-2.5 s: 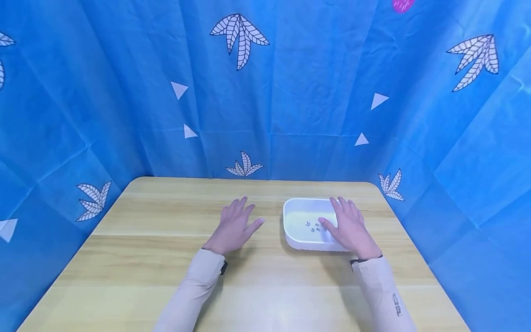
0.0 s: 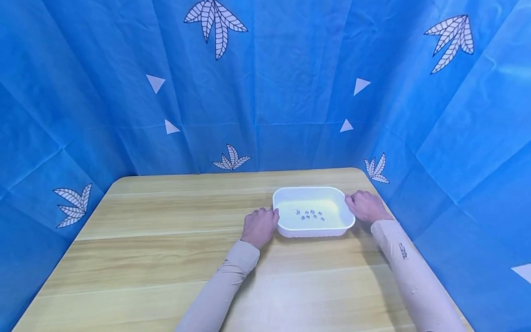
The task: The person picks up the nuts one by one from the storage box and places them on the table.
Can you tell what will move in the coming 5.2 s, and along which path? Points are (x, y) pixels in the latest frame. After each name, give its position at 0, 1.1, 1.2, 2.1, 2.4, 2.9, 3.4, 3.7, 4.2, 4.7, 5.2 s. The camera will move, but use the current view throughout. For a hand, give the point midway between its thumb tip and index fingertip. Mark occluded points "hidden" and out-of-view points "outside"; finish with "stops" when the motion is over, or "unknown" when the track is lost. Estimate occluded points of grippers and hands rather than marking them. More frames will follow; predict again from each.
left hand: (270, 219) (268, 200) (268, 199) (287, 199) (292, 202) (294, 205) (298, 208) (298, 209) (299, 211) (300, 215) (296, 213)

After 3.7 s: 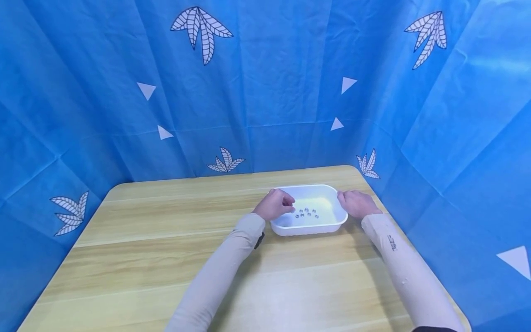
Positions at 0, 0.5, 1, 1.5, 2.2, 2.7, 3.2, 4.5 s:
small silver hex nut: (293, 211) (293, 211) (292, 210) (292, 210) (292, 210) (294, 208) (297, 207) (304, 203)
left hand: (291, 207) (293, 209) (294, 213) (290, 211) (290, 210) (293, 208) (294, 209) (302, 204)

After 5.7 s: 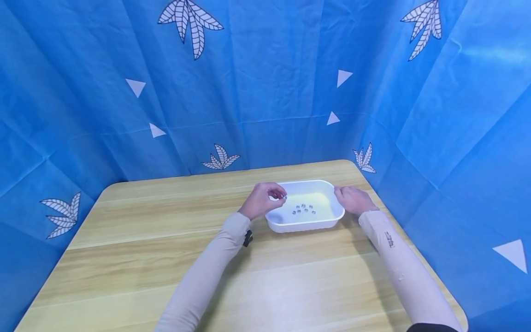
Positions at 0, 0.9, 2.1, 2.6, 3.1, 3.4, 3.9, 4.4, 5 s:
small silver hex nut: (285, 197) (269, 197) (230, 201) (216, 204) (202, 208) (198, 210) (194, 215) stops
left hand: (283, 199) (266, 199) (227, 203) (210, 207) (198, 212) (193, 214) (189, 219) (187, 220) (186, 221)

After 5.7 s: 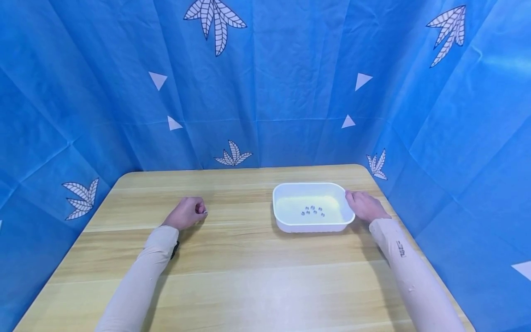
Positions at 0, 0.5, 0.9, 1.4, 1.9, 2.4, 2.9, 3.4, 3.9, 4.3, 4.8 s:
small silver hex nut: (206, 212) (216, 211) (223, 209) (227, 210) stops
left hand: (199, 215) (210, 212) (216, 211) (220, 213) (223, 212) (223, 212) (221, 213) (223, 207) (231, 200) (239, 198) (249, 198)

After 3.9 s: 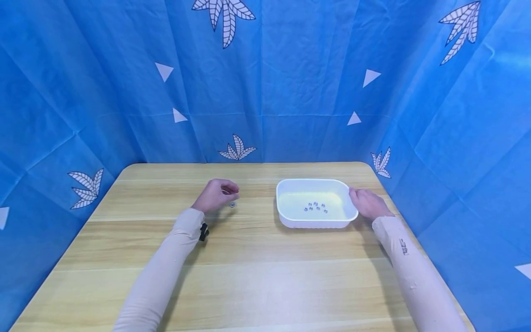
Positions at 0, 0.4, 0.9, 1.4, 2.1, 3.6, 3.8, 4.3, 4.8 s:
left hand: (235, 194) (243, 192) (253, 192) (260, 192) (270, 192) (296, 201) (297, 201) (299, 201) (302, 201)

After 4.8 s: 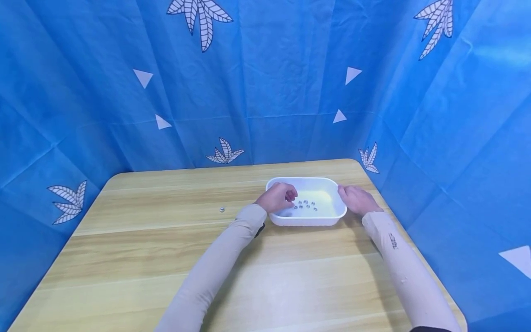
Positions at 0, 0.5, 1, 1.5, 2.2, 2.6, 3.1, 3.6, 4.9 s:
small silver hex nut: (295, 207) (295, 207) (295, 207) (295, 207) (296, 207) (297, 206) (300, 205) (302, 203) (302, 198)

